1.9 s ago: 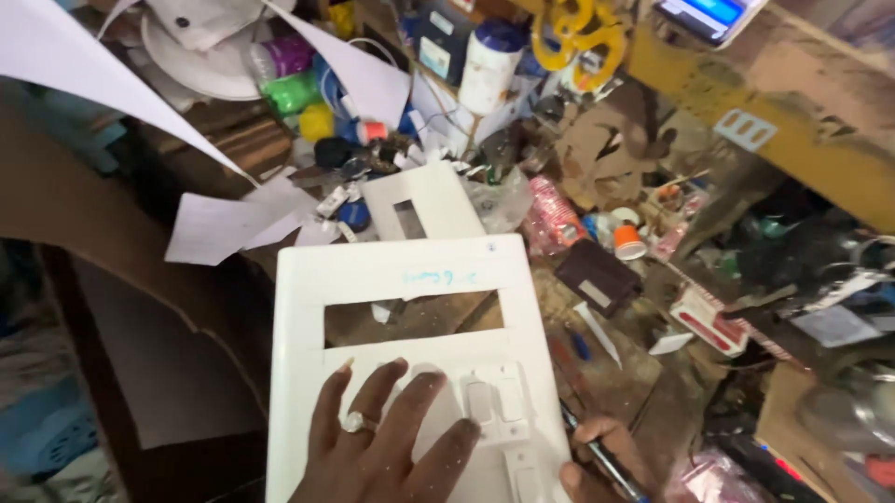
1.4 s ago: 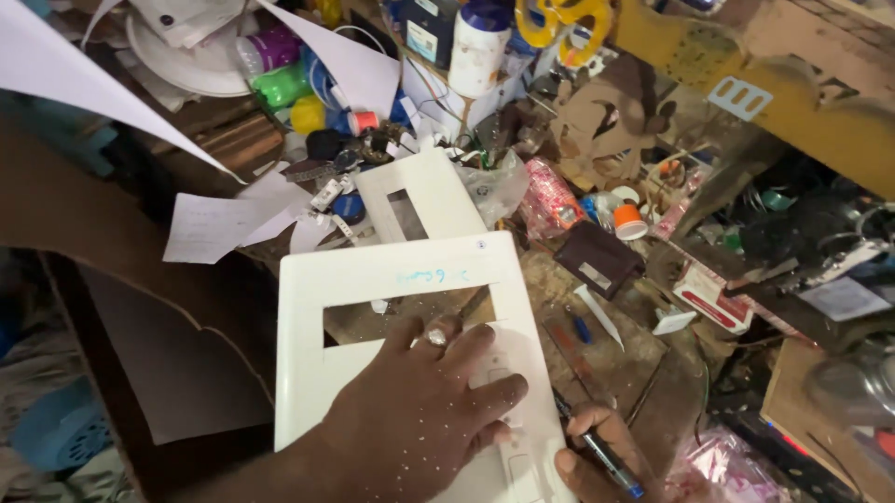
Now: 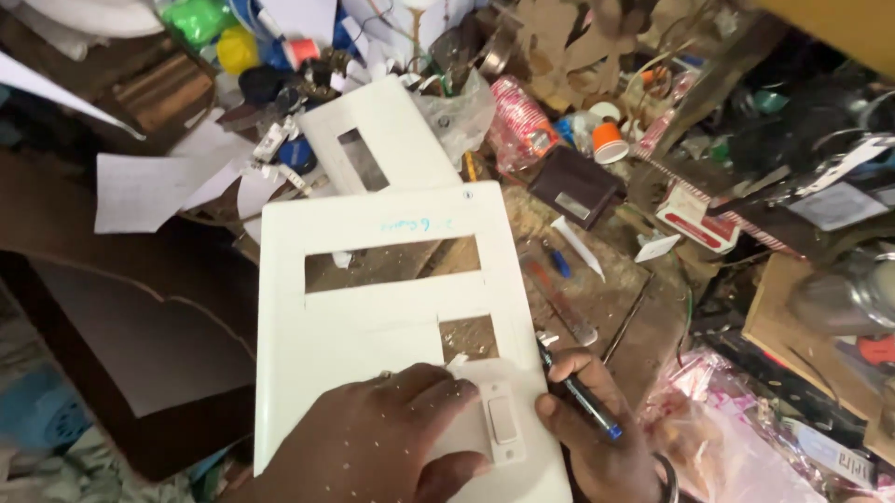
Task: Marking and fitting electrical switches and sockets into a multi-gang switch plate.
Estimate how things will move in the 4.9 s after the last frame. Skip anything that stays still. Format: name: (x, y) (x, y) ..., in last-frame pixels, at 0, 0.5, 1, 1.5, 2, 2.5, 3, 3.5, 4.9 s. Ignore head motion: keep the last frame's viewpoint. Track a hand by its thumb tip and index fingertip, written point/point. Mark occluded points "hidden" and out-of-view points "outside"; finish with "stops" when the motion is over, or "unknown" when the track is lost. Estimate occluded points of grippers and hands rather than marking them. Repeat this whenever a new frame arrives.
large white switch plate: (399, 356) (393, 354) (398, 342) (396, 322) (392, 313) (386, 315) (379, 312) stops
black marker with blue end: (582, 395) (577, 393) (585, 395) (603, 365) (636, 373) (611, 401) (609, 415) (590, 352) (530, 414)
white rocker switch: (502, 419) (485, 419) (490, 416) (496, 413) (495, 401) stops
left hand: (474, 463)/(465, 393) (473, 480)/(456, 386) (477, 495)/(459, 381) (488, 480)/(469, 382) (489, 463)/(463, 370) (490, 457)/(460, 367) (490, 456)/(458, 369) (487, 461)/(458, 367) (482, 462)/(456, 371)
right hand: (544, 404)/(557, 378) (541, 403)/(552, 377) (547, 409)/(559, 377) (574, 398)/(578, 324) (640, 414)/(617, 362) (619, 423)/(609, 384) (610, 434)/(603, 404) (597, 370)/(589, 341) (490, 411)/(487, 380)

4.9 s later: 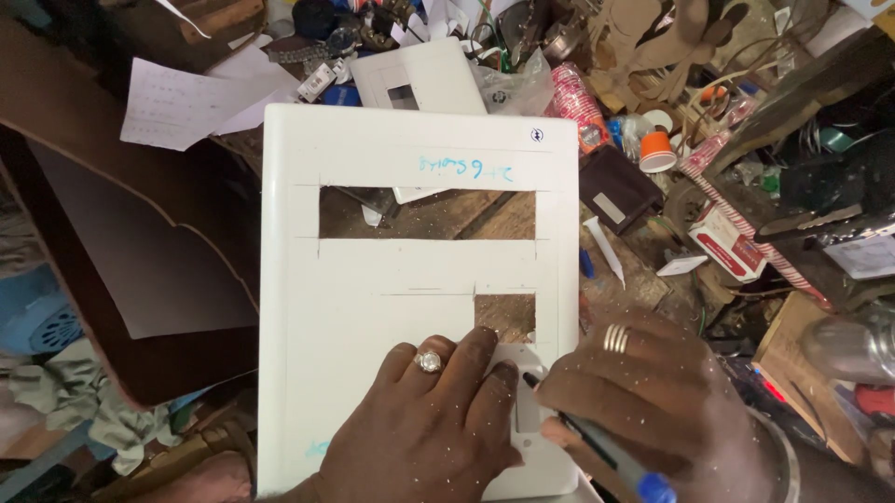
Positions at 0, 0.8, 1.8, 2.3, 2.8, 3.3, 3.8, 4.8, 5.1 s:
large white switch plate: (420, 300) (419, 300) (420, 302) (428, 306) (438, 320) (478, 288) (471, 216) (373, 287) (383, 302)
black marker with blue end: (598, 440) (557, 469) (610, 320) (624, 334) (631, 353) (657, 336) (603, 298) (591, 317) (587, 323)
white rocker switch: (527, 408) (533, 402) (527, 405) (537, 398) (483, 199) (522, 295) stops
left hand: (511, 470)/(497, 371) (515, 459)/(496, 371) (512, 469)/(496, 369) (536, 478)/(536, 433) (464, 277)/(482, 212) (340, 251)/(303, 174) (377, 270)/(409, 273) (213, 260)/(262, 275) (233, 269)/(263, 280)
right hand: (548, 427)/(555, 395) (552, 490)/(568, 466) (569, 311)/(547, 277) (584, 326)/(557, 294) (592, 339)/(560, 310) (619, 318)/(598, 286) (572, 300)/(565, 254) (574, 334)/(570, 304) (607, 314)/(613, 291)

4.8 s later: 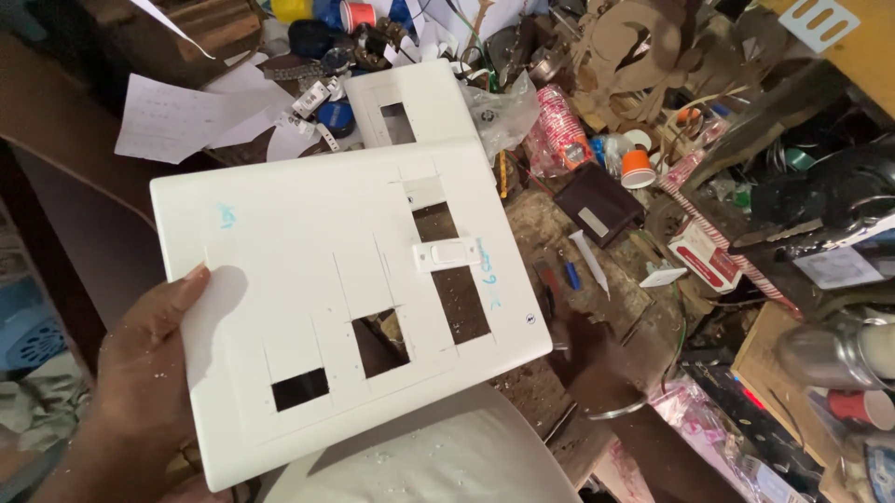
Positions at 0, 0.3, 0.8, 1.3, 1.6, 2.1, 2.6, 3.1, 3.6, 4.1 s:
large white switch plate: (350, 300) (359, 315) (401, 337) (403, 345) (403, 344) (399, 348) (379, 332) (302, 276) (343, 308) (385, 331)
white rocker switch: hidden (583, 323) (558, 322) (492, 353) (494, 339) (485, 346) (477, 303) stops
white rocker switch: hidden hidden hidden hidden hidden hidden hidden (462, 350) (569, 272) (488, 333)
left hand: (192, 272)/(241, 288) (212, 281)/(242, 293) (255, 296)/(285, 307) (266, 308)/(301, 325) (267, 307)/(298, 320) (267, 311)/(291, 329) (245, 303)/(278, 316) (138, 276)/(189, 273) (186, 295)/(233, 293) (251, 308)/(280, 312)
right hand: (550, 349)/(545, 320) (578, 328)/(582, 306) (576, 353)/(574, 337) (514, 369)/(511, 354) (506, 362)/(516, 339) (491, 366)/(488, 330) (534, 319)/(543, 292) (459, 363)/(446, 341) (555, 285)/(575, 256) (488, 375)/(481, 326)

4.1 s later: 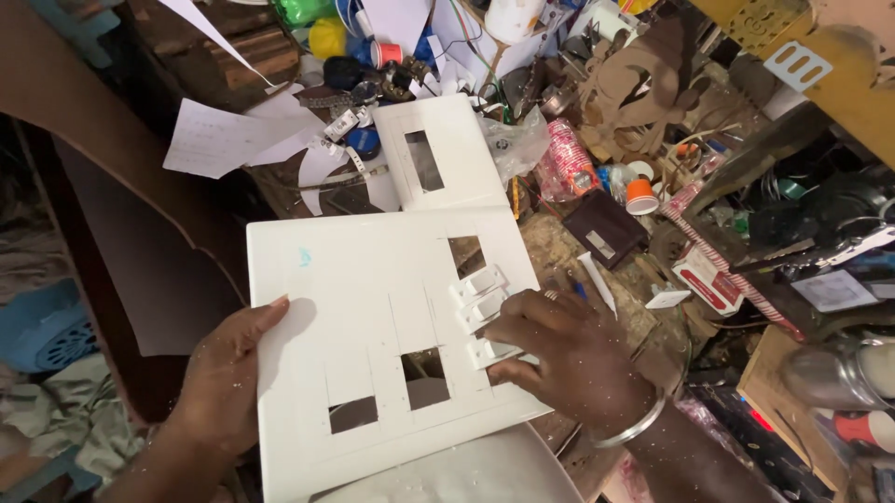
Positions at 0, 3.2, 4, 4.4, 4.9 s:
large white switch plate: (399, 340) hidden (375, 317) (372, 320) (360, 331)
white rocker switch: (495, 349) (440, 290) stops
white five-pin socket: (667, 298) (657, 281) (440, 212) (412, 218) (229, 213)
right hand: (497, 382)/(492, 334) (657, 292)/(667, 278) (443, 208)/(432, 194) (419, 241)/(411, 210) (436, 182)/(427, 160)

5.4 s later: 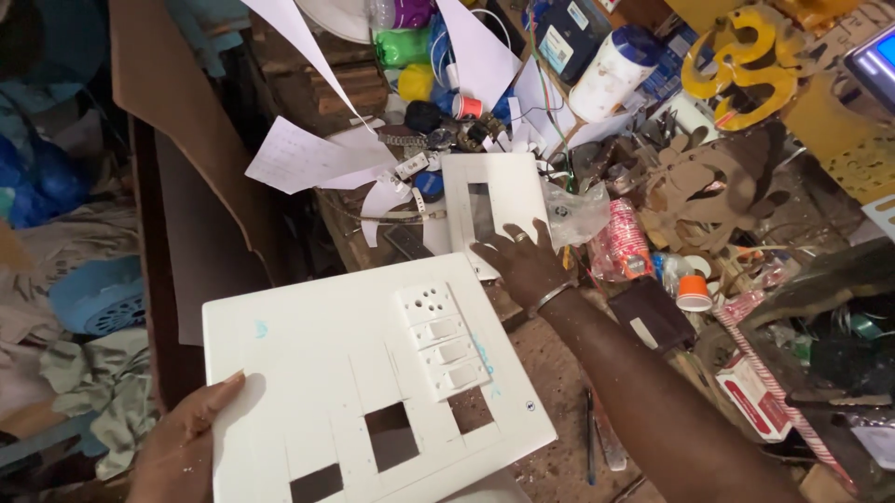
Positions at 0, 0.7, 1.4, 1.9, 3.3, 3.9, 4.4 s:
large white switch plate: (366, 391) (324, 373) (281, 399) (310, 382) (344, 383) (365, 384) (374, 388)
white five-pin socket: hidden hidden hidden (570, 244) (538, 254) (592, 280) (507, 436)
small white switch plate: (496, 210) (539, 297) (602, 355) stops
clear plastic bag: (578, 212) (578, 212) (556, 208) (605, 205) (544, 220) stops
left hand: (227, 406)/(239, 387) (169, 433)/(183, 399) (120, 478)/(150, 435) (71, 454)/(102, 423) (149, 432)/(167, 417) (221, 382)/(253, 383) (238, 390)/(260, 385)
right hand: (499, 283)/(476, 247) (537, 350)/(519, 311) (503, 260)/(509, 234) (608, 257)/(617, 253) (532, 267)/(542, 242) (621, 274)/(595, 262) (497, 462)/(499, 417)

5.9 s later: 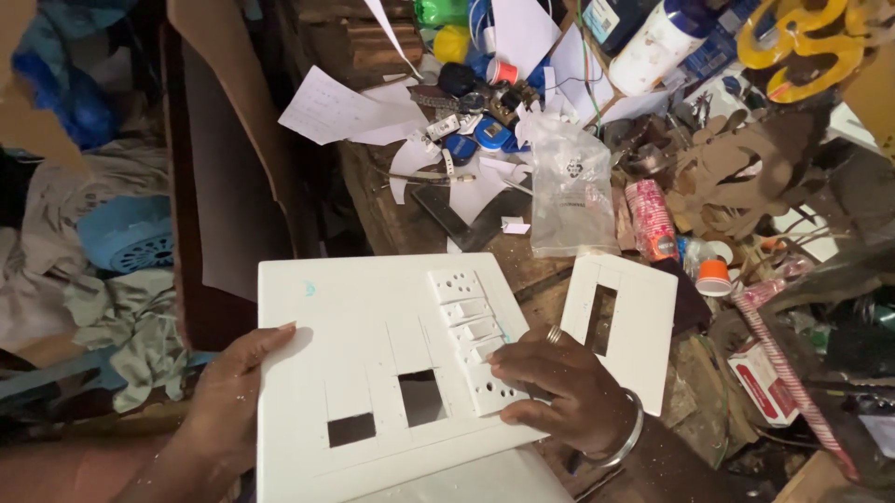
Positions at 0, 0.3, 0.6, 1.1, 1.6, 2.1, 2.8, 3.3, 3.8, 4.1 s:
large white switch plate: (396, 367) (400, 367) (414, 359) (418, 358) (421, 359) (419, 361) (421, 363) (421, 362) (413, 357) (417, 323)
white rocker switch: (466, 310) (466, 310) (478, 312) (473, 316) (487, 318) stops
white rocker switch: (475, 331) (475, 331) (475, 331) (475, 331) (487, 336) (484, 337) (494, 338) stops
white rocker switch: (482, 352) (482, 352) (482, 352) (482, 352) (482, 352) (482, 352) (495, 365) (496, 358) (509, 347) (509, 347)
white five-pin socket: (496, 386) (495, 384) (515, 395) stops
left hand: (288, 342)/(303, 340) (287, 334)/(314, 344) (295, 321)/(311, 330) (301, 333)/(318, 330) (305, 321)/(322, 328) (305, 323)/(322, 330) (310, 322)/(325, 329) (307, 320)/(324, 327) (300, 311)/(322, 323) (285, 232)/(350, 252)
right hand: (506, 424)/(501, 369) (505, 414)/(492, 359) (492, 337)/(480, 306) (483, 320)/(486, 301) (487, 335)/(496, 323) (496, 355)/(502, 342) (507, 376)/(495, 358) (499, 365)/(497, 350) (553, 339)/(557, 302) (565, 324)/(523, 314)

